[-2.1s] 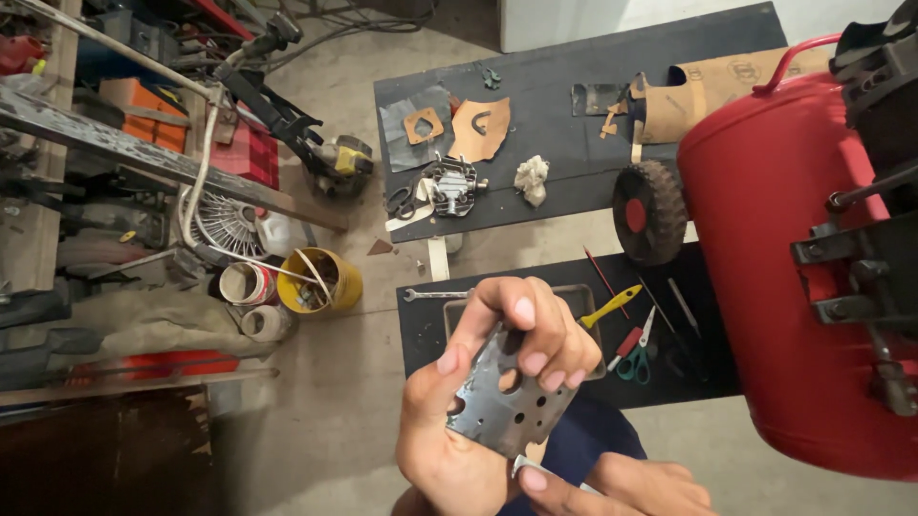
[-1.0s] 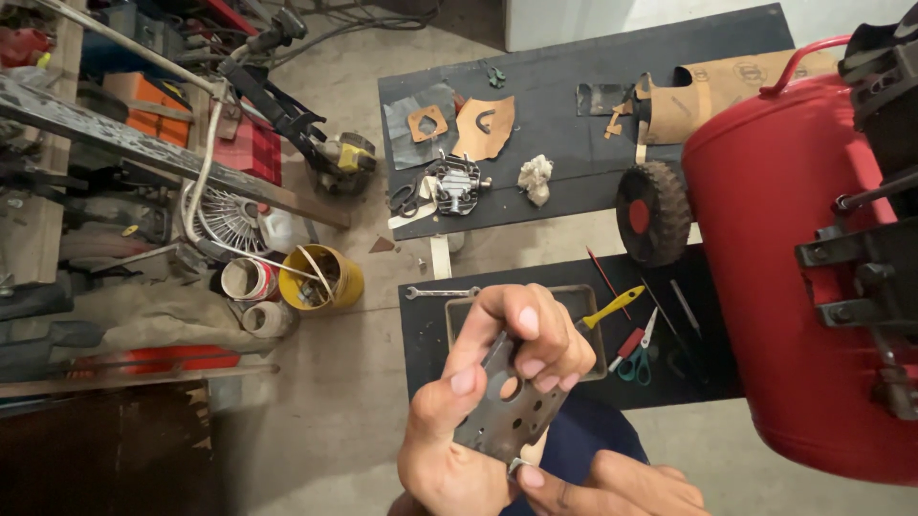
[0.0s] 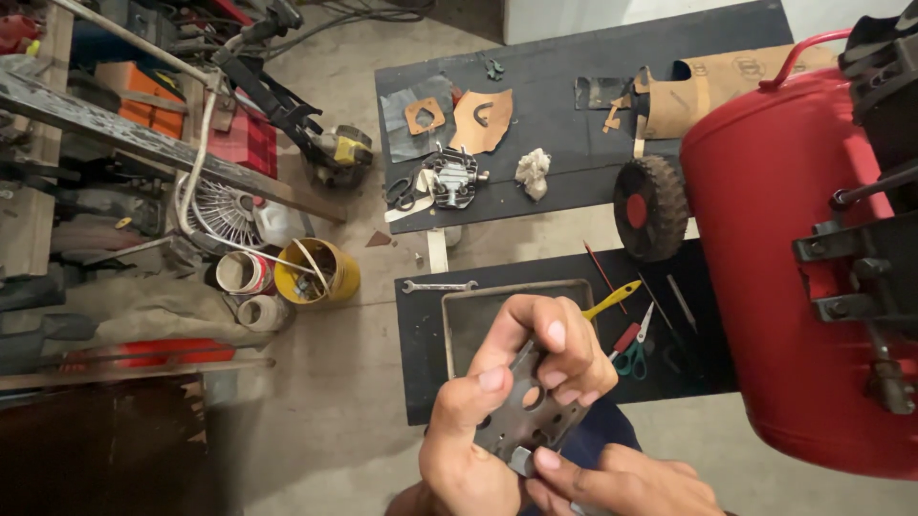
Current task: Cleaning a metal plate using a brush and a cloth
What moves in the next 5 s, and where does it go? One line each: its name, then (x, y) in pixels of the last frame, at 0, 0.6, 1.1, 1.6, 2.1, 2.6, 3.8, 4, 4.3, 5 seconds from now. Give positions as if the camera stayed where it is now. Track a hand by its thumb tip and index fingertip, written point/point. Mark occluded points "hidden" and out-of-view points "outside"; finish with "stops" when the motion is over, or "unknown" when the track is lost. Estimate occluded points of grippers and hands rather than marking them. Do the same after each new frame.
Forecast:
grey metal plate with holes: (528, 411) (534, 419) (530, 407) (525, 398) (528, 387) (524, 396) (519, 390) (510, 388) (515, 388) (522, 372)
flat metal scraper blade: (545, 480) (549, 485) (561, 479) (557, 464) (551, 453) (549, 451) (548, 440) (550, 436) (545, 437) (535, 422)
left hand: (500, 375)/(555, 353) (506, 380)/(562, 358) (504, 375)/(557, 353) (498, 362)/(553, 341) (473, 355)/(557, 336) (469, 359)/(554, 349) (454, 349)/(570, 354) (444, 348)/(573, 351) (453, 349)/(566, 354) (464, 330)/(573, 342)
right hand: (536, 474)/(541, 458) (543, 501)/(556, 481) (543, 464)/(549, 461) (530, 448)/(540, 445) (530, 436)/(531, 438) (529, 440)/(533, 430) (526, 423)/(533, 414) (526, 419)/(534, 411) (523, 424)/(531, 411) (513, 414)/(521, 392)

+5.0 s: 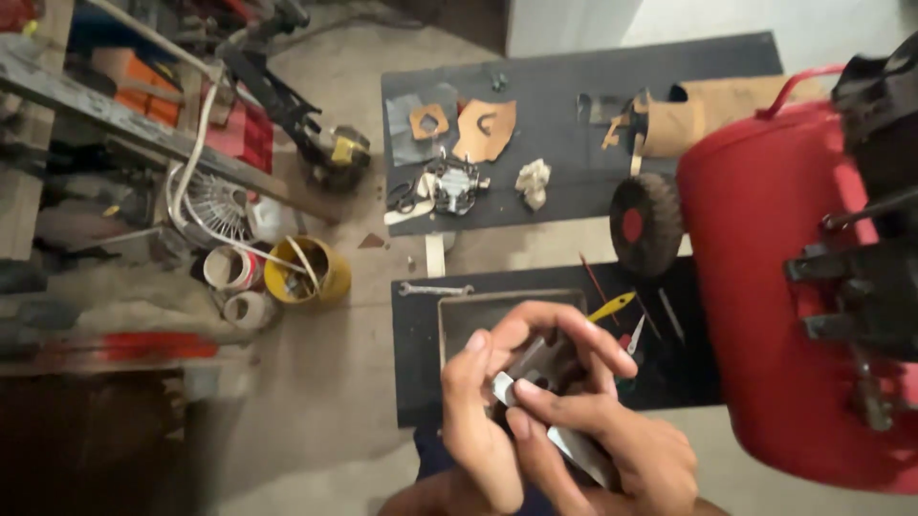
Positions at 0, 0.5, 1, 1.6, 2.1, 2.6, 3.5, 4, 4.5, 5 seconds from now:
grey metal plate with holes: (538, 376) (500, 380) (499, 388) (499, 388) (488, 378) (470, 380) (486, 382) (493, 381) (494, 396) (505, 397)
flat metal scraper blade: (545, 426) (547, 464) (548, 469) (529, 453) (546, 466) (594, 462) (578, 391) (592, 376) (618, 402) (609, 409)
left hand: (482, 333)/(587, 349) (450, 324)/(517, 332) (449, 346)/(517, 338) (451, 341)/(520, 339) (438, 326)/(502, 324) (414, 311)/(488, 329) (418, 311)/(512, 323) (427, 313)/(524, 325) (405, 347)/(524, 339) (416, 338)/(538, 334)
right hand: (523, 418)/(532, 396) (515, 443)/(522, 444) (519, 444)/(526, 448) (497, 441)/(507, 433) (513, 449)/(520, 448) (563, 451)/(574, 439) (577, 384)/(564, 393) (577, 372)/(560, 373) (593, 407)/(616, 385) (579, 406)/(603, 390)

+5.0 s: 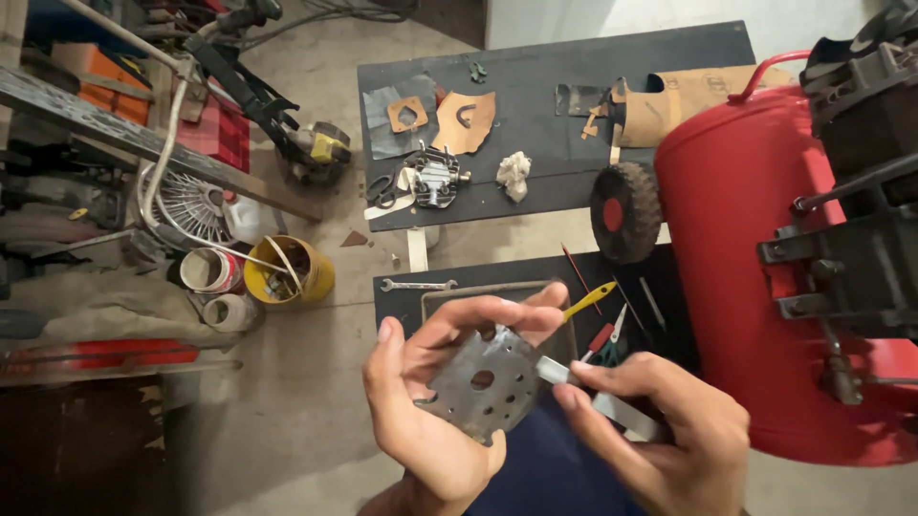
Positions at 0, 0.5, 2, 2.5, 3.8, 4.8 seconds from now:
grey metal plate with holes: (483, 386) (480, 379) (466, 368) (526, 381) (471, 372) (464, 364)
flat metal scraper blade: (591, 394) (582, 382) (604, 334) (572, 378) (581, 348) (544, 463)
left hand: (392, 329)/(516, 320) (393, 324)/(512, 312) (357, 351)/(454, 265) (561, 470)/(526, 343) (388, 401)/(493, 328) (382, 317)/(487, 328)
right hand: (561, 393)/(585, 376) (553, 379)/(578, 371) (610, 354)/(582, 309) (532, 371)/(548, 402) (558, 362)/(521, 346) (520, 469)/(533, 438)

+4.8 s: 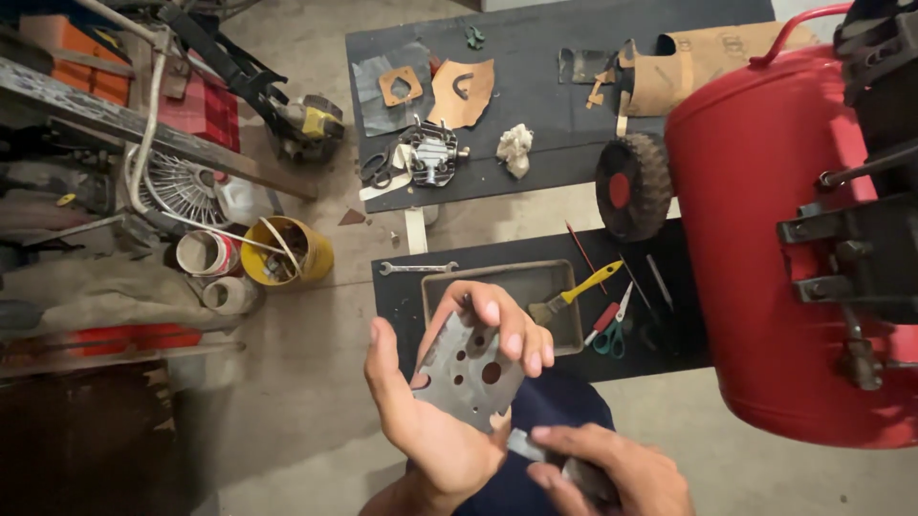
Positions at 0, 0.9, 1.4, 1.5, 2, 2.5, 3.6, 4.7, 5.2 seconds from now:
grey metal plate with holes: (468, 371) (484, 388) (485, 391) (485, 391) (476, 390) (471, 390) (468, 388) (472, 391) (453, 352)
flat metal scraper blade: (552, 460) (550, 473) (547, 476) (547, 474) (571, 469) (544, 459) (539, 462) (540, 459) (630, 311)
left hand: (376, 322)/(492, 331) (414, 343)/(506, 355) (416, 348)/(510, 358) (418, 348)/(511, 359) (402, 347)/(492, 353) (395, 353)/(483, 356) (392, 355)/(474, 355) (398, 358)/(483, 357) (372, 311)/(477, 301)
right hand: (528, 465)/(541, 434) (514, 461)/(534, 459) (511, 466)/(530, 460) (511, 466)/(534, 461) (547, 499)/(554, 439) (537, 459)/(540, 443) (526, 467)/(536, 454) (526, 461)/(539, 453) (657, 332)/(633, 334)

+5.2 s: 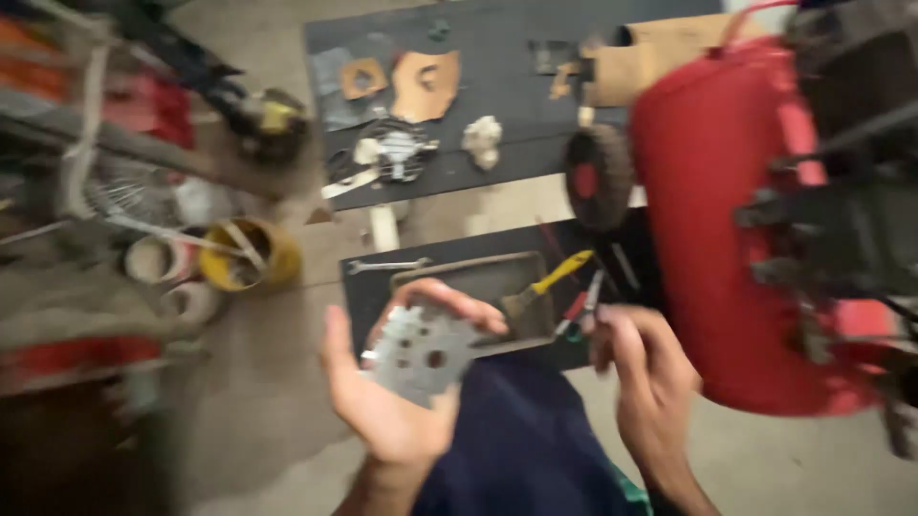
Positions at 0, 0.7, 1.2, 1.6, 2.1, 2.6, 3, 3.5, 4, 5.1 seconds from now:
grey metal plate with holes: (419, 351) (416, 345) (447, 318) (447, 323) (424, 337) (439, 352) (436, 358) (458, 353) (458, 345) (453, 330)
flat metal scraper blade: (592, 301) (603, 266) (588, 278) stops
yellow-handled paintbrush: (549, 281) (549, 281) (544, 282) (562, 307) (551, 306) (522, 455) (515, 489) (517, 501) outside hidden
left hand: (333, 314)/(440, 298) (393, 318)/(441, 315) (426, 307)/(450, 299) (437, 306)/(462, 289) (370, 299)/(451, 292) (403, 296)/(441, 328) (429, 302)/(445, 327) (387, 290)/(484, 329) (377, 297)/(493, 328) (382, 328)/(491, 298)
right hand: (622, 319)/(599, 323) (595, 276)/(603, 268) (530, 290)/(545, 285) (540, 307)/(540, 297) (554, 289)/(545, 300) (478, 420)/(482, 400) (466, 431)/(466, 421) (449, 410)/(452, 409) (454, 389)/(466, 381) (464, 369)/(476, 368)

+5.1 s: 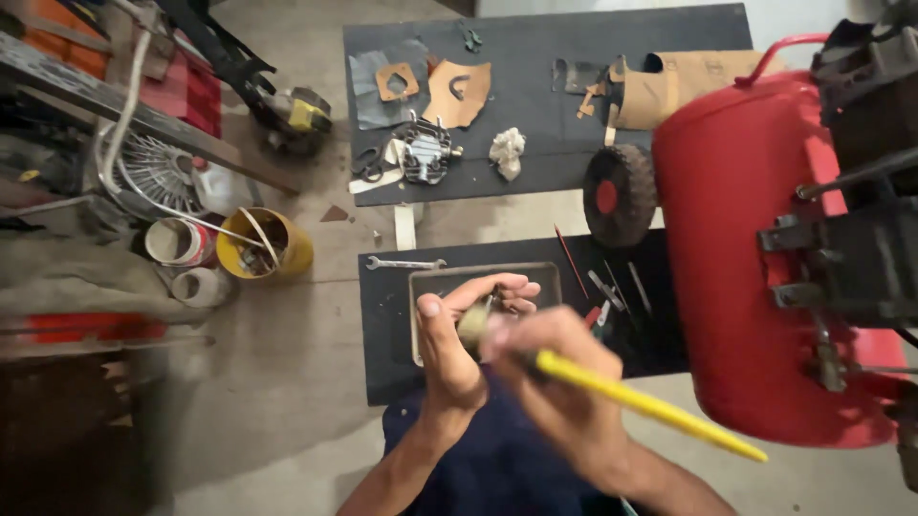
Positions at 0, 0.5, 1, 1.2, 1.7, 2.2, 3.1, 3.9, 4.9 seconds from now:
grey metal plate with holes: (488, 312) (474, 320) (488, 309) (490, 309) (479, 324) (461, 314) (469, 316) (461, 316) (478, 321)
yellow-handled paintbrush: (602, 387) (610, 338) (600, 404) (604, 391) (657, 354) (720, 342) (668, 367) (692, 358) (588, 313)
left hand: (423, 302)/(523, 287) (426, 294)/(522, 283) (423, 299)/(526, 291) (422, 297)/(529, 293) (404, 282)/(509, 278) (385, 256)/(500, 269) (389, 256)/(483, 269) (399, 267)/(475, 274) (470, 328)/(458, 322)
right hand: (494, 353)/(507, 352) (509, 315)/(520, 308) (488, 368)/(501, 357) (488, 360)/(500, 353) (537, 308)/(561, 307) (613, 300)/(637, 300) (558, 336)/(579, 330) (599, 330)/(613, 325) (546, 315)/(553, 308)

